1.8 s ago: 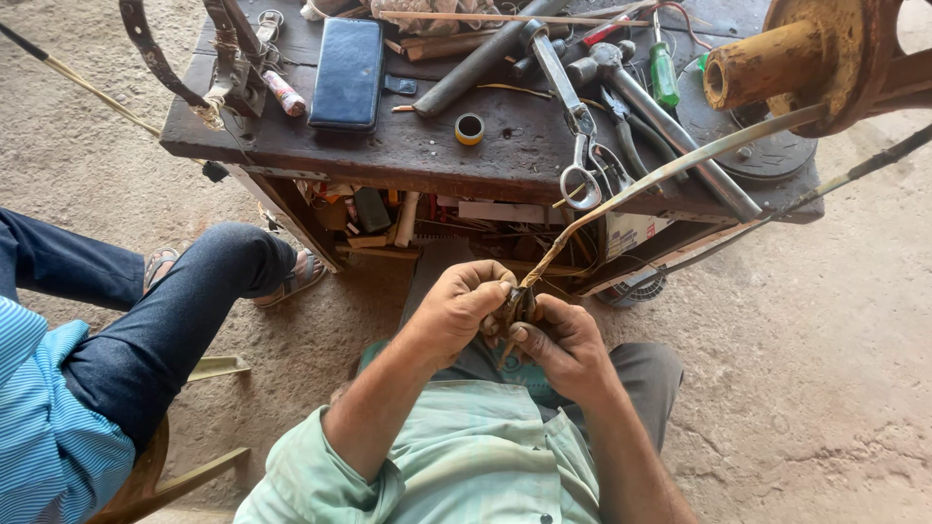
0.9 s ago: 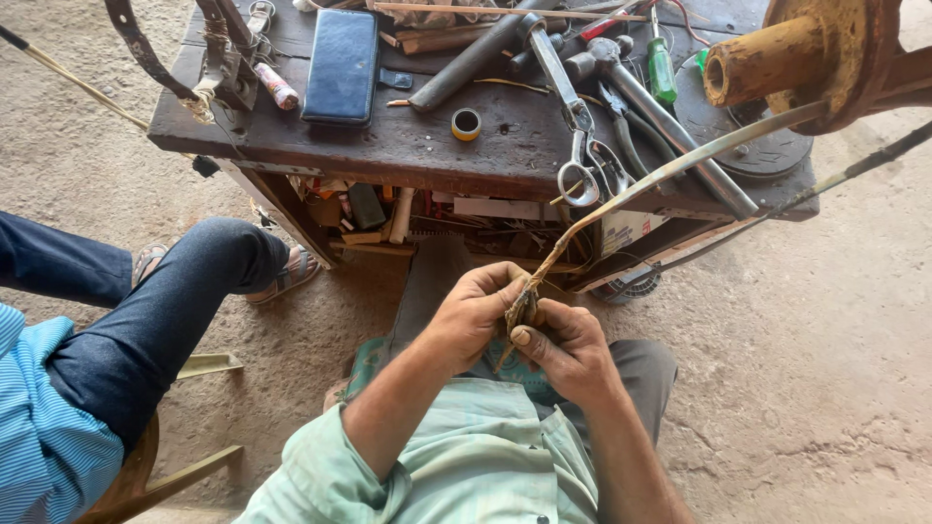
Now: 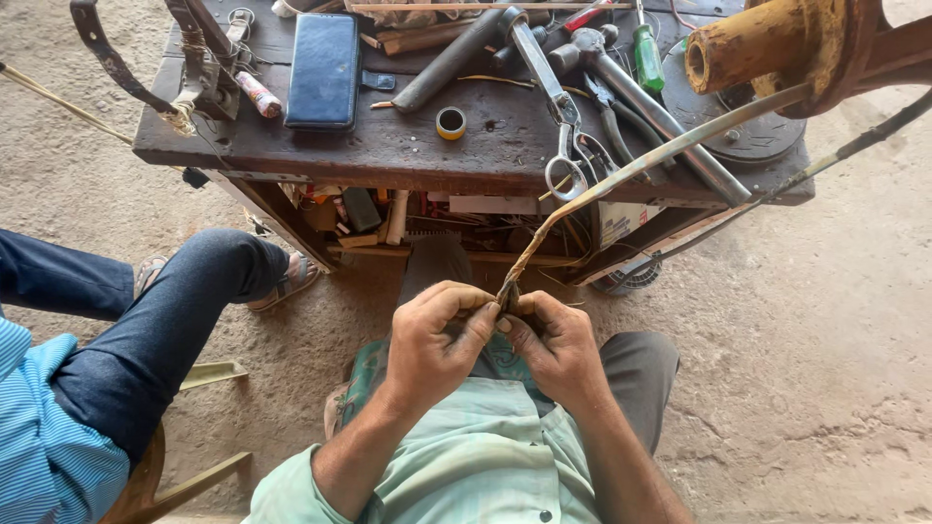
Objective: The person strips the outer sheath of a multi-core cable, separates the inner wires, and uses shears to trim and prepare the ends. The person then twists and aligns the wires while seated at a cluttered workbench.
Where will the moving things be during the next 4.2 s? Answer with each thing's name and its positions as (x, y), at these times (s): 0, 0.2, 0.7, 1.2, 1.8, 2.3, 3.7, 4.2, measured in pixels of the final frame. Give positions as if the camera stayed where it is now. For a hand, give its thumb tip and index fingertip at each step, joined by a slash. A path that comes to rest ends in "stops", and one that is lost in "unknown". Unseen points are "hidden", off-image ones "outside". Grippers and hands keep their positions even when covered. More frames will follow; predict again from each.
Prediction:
grey multi-core cable: (577, 202) (578, 203) (579, 200) (580, 203) (595, 211) (610, 220) (598, 224) (599, 217)
left hand: (494, 308)/(490, 302) (487, 304)/(484, 307) (499, 323)/(486, 288) (498, 295)/(520, 268) (556, 327)/(552, 311) (563, 316)/(543, 303) (529, 339)/(526, 317) (527, 331)/(528, 313)
right hand: (503, 322)/(503, 315) (502, 320)/(504, 317) (509, 315)/(504, 311) (520, 312)/(523, 309) (531, 362)/(534, 339) (541, 334)/(553, 336) (548, 327)/(531, 333) (556, 307)/(535, 333)

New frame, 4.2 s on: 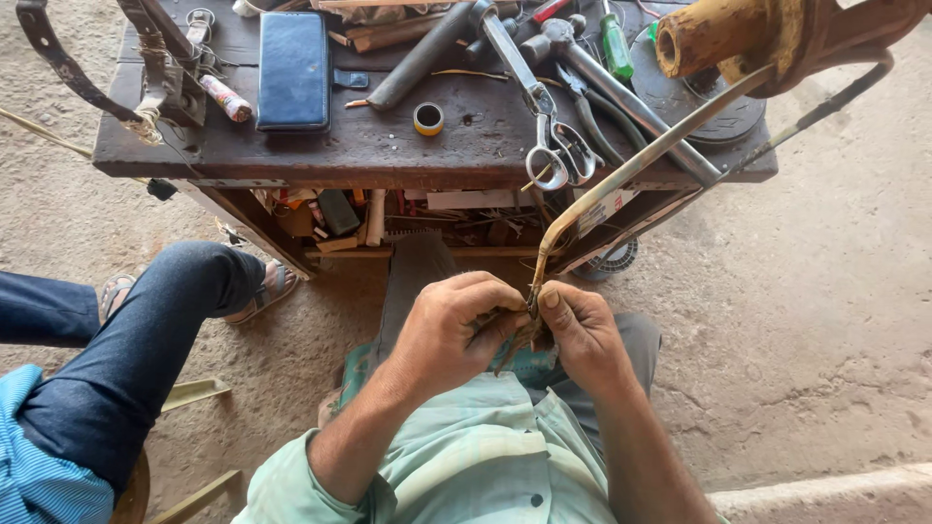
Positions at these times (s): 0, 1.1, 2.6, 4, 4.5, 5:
grey multi-core cable: (582, 204) (589, 204) (592, 210) (596, 207) (571, 188) (554, 171)
large metal shears: (540, 100) (540, 100) (540, 100) (540, 100) (540, 101) (562, 131)
left hand: (521, 321)/(521, 303) (525, 339)/(517, 319) (505, 331)/(492, 291) (511, 360)/(521, 300) (481, 330)/(497, 278) (467, 295)/(460, 240)
right hand: (547, 295)/(527, 322) (531, 276)/(543, 300) (556, 264)/(536, 304) (559, 285)/(542, 312) (541, 171)/(550, 147) (559, 182)/(580, 144)

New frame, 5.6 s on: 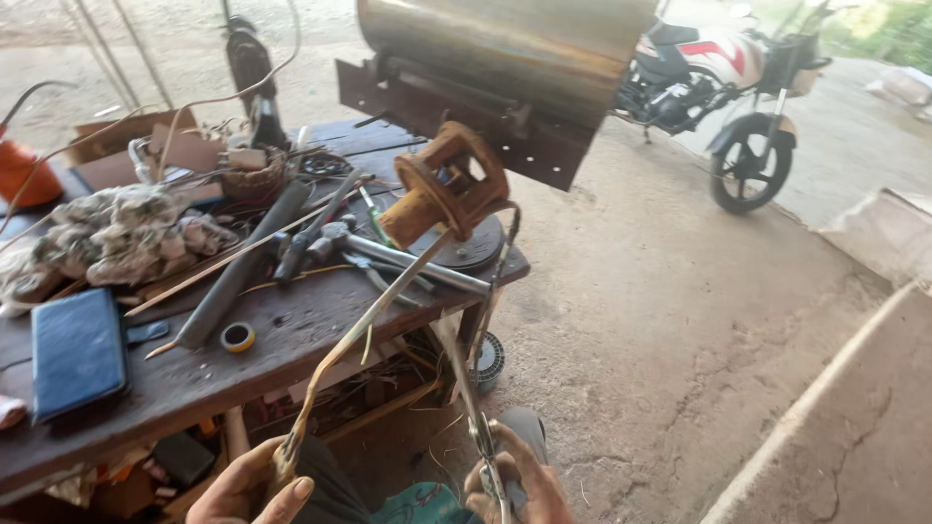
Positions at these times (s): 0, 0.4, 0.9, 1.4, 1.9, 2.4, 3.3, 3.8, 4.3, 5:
grey multi-core cable: (347, 342) (367, 340) (365, 343) (370, 343) (372, 343) (374, 349) (384, 343) (386, 377) (374, 343) (365, 344)
large metal shears: (479, 434) (506, 422) (539, 376) (533, 372) (503, 367) (496, 379) (482, 406) (487, 395) (491, 386) (336, 290)
left hand: (304, 477)/(283, 443) (324, 489)/(307, 443) (331, 486)/(311, 440) (333, 487)/(316, 440) (336, 488)/(320, 437) (338, 489)/(325, 443) (344, 479)/(340, 436) (360, 463)/(355, 426) (338, 476)/(329, 425) (335, 473)/(319, 429)
right hand: (471, 498)/(493, 421) (530, 469)/(535, 404) (607, 415)/(561, 352) (613, 399)/(551, 346) (572, 380)/(510, 345) (562, 399)/(505, 347) (475, 410)/(474, 342) unknown

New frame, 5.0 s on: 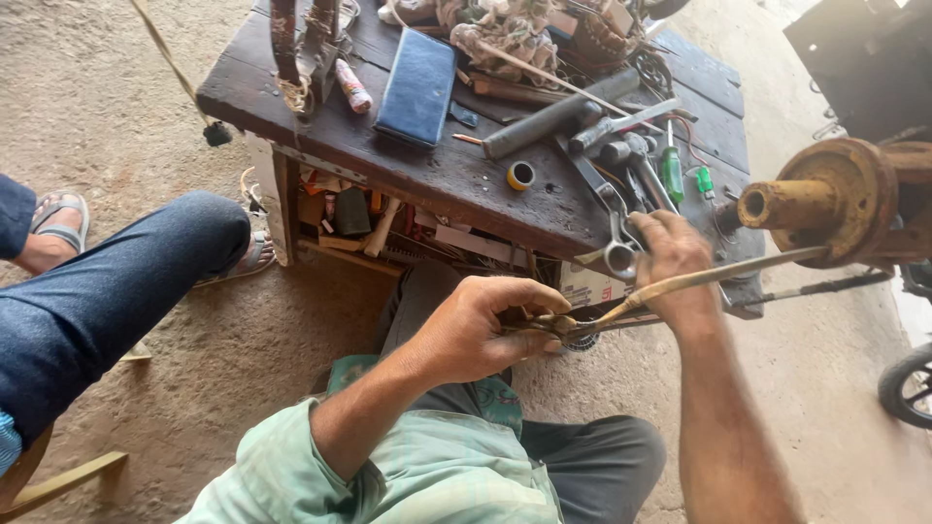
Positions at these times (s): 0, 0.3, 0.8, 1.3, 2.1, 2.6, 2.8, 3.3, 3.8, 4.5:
grey multi-core cable: (676, 282) (671, 287) (669, 289) (667, 301) (657, 293) (654, 284) (668, 279) (673, 280) (661, 283) (663, 285)
left hand: (556, 352)/(567, 309) (554, 347)/(568, 312) (556, 346)/(567, 329) (530, 285)/(531, 291) (533, 379)/(538, 344) (555, 364)/(554, 335) (552, 352)/(559, 338) (552, 358)/(554, 341) (516, 345)/(516, 335) (537, 357)/(564, 341)
right hand: (640, 246)/(642, 208) (583, 352)/(576, 313) (617, 339)/(585, 324) (604, 342)/(587, 344) (590, 331)/(570, 337) (589, 322)/(571, 323) (597, 312)/(579, 313) (597, 310)/(581, 309) (596, 315)/(580, 317) (598, 314)/(580, 318)

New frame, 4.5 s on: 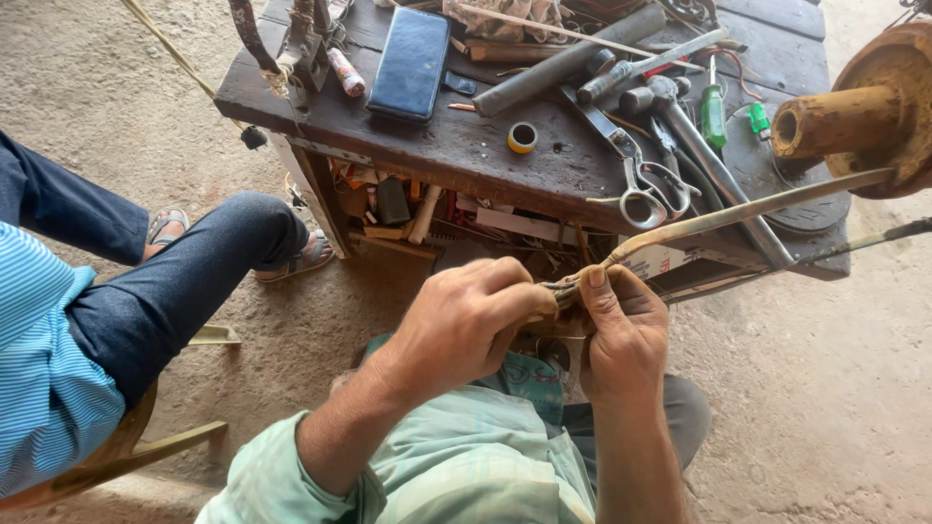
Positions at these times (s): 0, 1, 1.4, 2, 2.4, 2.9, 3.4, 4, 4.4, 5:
grey multi-core cable: (667, 233) (673, 232) (664, 234) (680, 241) (673, 234) (654, 233) (648, 236) (662, 250) (663, 244) (676, 243)
left hand: (526, 319)/(550, 300) (519, 327)/(551, 309) (415, 333)/(425, 321) (549, 352)/(579, 320) (548, 345)/(566, 320) (546, 352)/(550, 335) (518, 358)/(530, 336) (520, 382)/(532, 353) (519, 373)/(533, 346) (541, 378)/(565, 364)
right hand: (600, 273)/(582, 279) (596, 278)/(578, 284) (598, 273)/(578, 279) (625, 277)/(593, 284) (614, 265)/(585, 270) (588, 276)/(573, 273) (585, 287)/(561, 298) (601, 294)/(579, 306) (612, 296)/(585, 306) (608, 299)/(581, 310)

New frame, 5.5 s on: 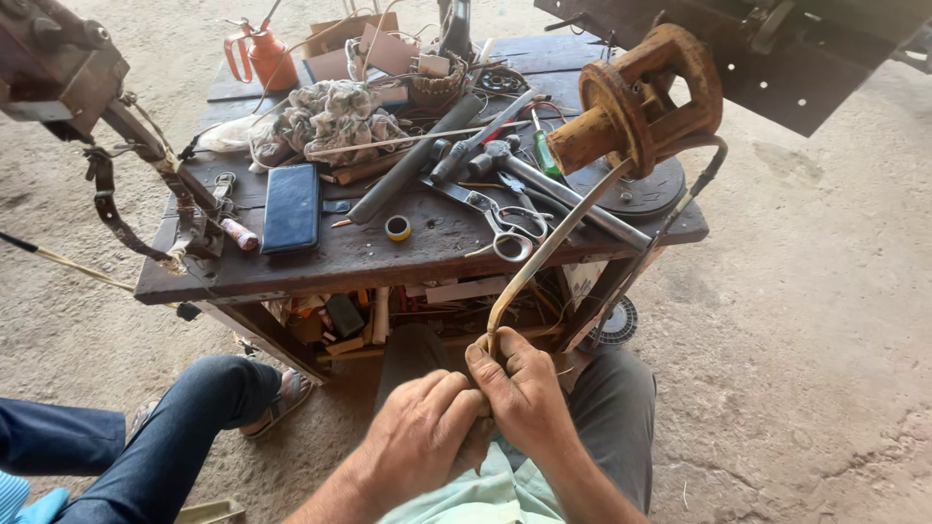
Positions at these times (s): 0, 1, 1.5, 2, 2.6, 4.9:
grey multi-core cable: (524, 274) (526, 264) (526, 270) (527, 269) (541, 257) (550, 271)
left hand: (484, 431)/(478, 411) (428, 397)/(440, 391) (493, 406)/(490, 367) (491, 404)/(489, 383) (353, 368)/(355, 371) (518, 386)/(526, 357)
right hand: (476, 352)/(475, 365) (496, 337)/(482, 335) (512, 349)/(493, 327) (516, 347)/(493, 332) (523, 363)/(510, 322) (539, 306)/(538, 294)

